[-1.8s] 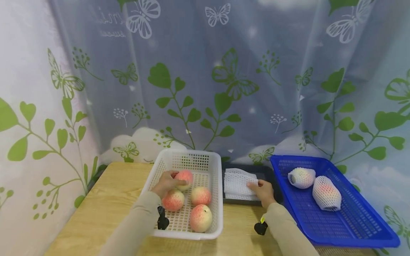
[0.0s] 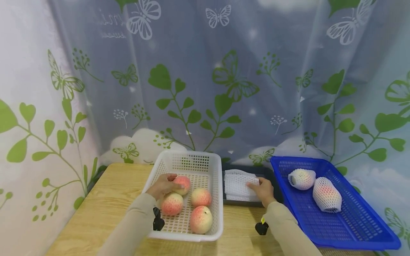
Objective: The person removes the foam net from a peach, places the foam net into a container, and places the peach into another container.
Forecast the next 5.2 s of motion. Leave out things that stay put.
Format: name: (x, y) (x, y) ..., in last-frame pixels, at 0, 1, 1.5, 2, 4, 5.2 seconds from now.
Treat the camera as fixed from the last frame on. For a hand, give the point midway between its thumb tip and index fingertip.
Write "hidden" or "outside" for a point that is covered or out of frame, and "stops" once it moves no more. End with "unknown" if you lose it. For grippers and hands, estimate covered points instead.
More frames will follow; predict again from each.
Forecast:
yellow peach: (327, 195) (327, 195) (327, 195) (325, 193) hidden (307, 195)
white foam net: (327, 195) (327, 195) (327, 195) (325, 193) hidden (307, 195)
left hand: (181, 179) (216, 169) (249, 180) (277, 199) (295, 219) (295, 219)
right hand: (249, 178) (285, 163) (309, 169) (326, 184) unknown

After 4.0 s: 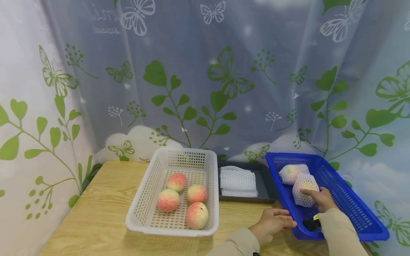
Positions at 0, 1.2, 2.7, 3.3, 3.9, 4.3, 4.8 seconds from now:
yellow peach: hidden (300, 190) (286, 181) (261, 193) (257, 196) (257, 197) (253, 207)
white foam net: hidden (300, 190) (286, 180) (260, 193) (256, 196) (255, 197) (253, 206)
left hand: (289, 213) (289, 214) (258, 182) (254, 184) (252, 188) (251, 188) (247, 197)

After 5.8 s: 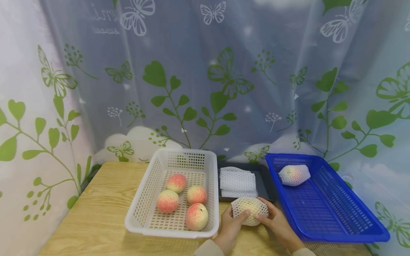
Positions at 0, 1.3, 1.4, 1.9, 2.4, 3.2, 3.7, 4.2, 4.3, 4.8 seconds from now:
left hand: (242, 202) (241, 201) (241, 201) (238, 195) (239, 177) (205, 164) (193, 167) (198, 167) (203, 167) (234, 176)
right hand: (254, 202) (253, 201) (254, 200) (259, 189) (270, 178) (291, 178) (295, 180) (292, 179) (289, 178) (269, 185)

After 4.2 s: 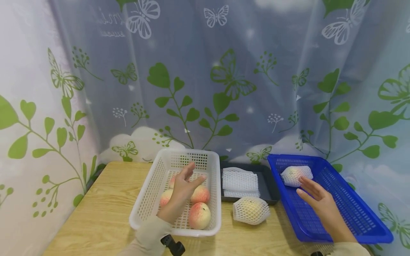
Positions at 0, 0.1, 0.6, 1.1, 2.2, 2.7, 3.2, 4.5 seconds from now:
yellow peach: (251, 210) (251, 210) (251, 210) (251, 210) (252, 210) (255, 209) (259, 201) (262, 194)
white foam net: (251, 210) (251, 210) (251, 210) (251, 210) (252, 210) (255, 209) (259, 201) (263, 194)
left hand: (201, 167) (206, 167) (236, 176) (246, 190) (243, 201) (245, 199) (249, 193) (247, 188)
right hand: (294, 179) (291, 179) (271, 185) (263, 193) (254, 199) (257, 197) (262, 192) (269, 188)

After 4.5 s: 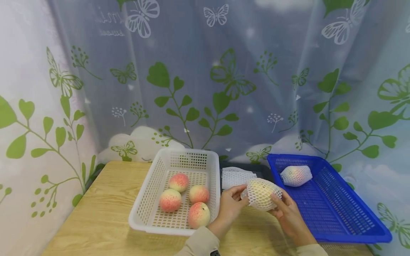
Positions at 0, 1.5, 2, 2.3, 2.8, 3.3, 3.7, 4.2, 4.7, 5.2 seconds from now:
yellow peach: (262, 194) (240, 187) (220, 184) (205, 187) (185, 201) (178, 211) (177, 213) (177, 213) (175, 216) (175, 216)
white foam net: (263, 194) (263, 187) (260, 174) (257, 169) (246, 166) (241, 179) (237, 181) stops
left hand: (247, 188) (237, 180) (217, 177) (203, 180) (186, 192) (179, 202) (178, 205) (178, 203) (177, 201) (176, 199)
right hand: (268, 188) (269, 179) (267, 169) (263, 166) (254, 165) (248, 176) stops

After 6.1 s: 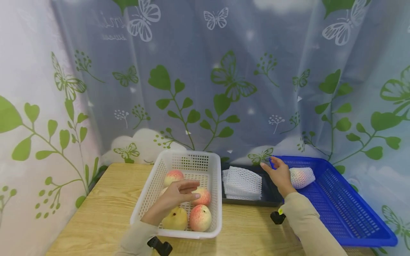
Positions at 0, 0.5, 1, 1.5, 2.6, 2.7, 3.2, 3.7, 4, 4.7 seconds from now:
peach in white foam net: (301, 178) (301, 178) (301, 178) (297, 177) (294, 184) (294, 184) (293, 185) (293, 186) (296, 184) (300, 172)
left hand: (200, 185) (235, 184) (264, 188) (282, 201) (288, 209) (288, 209) (290, 211) (290, 211) (290, 211) (278, 200)
right hand: (264, 158) (290, 155) (299, 168) (295, 179) (293, 180) (293, 179) (290, 181) (290, 182) (294, 179) (298, 168)

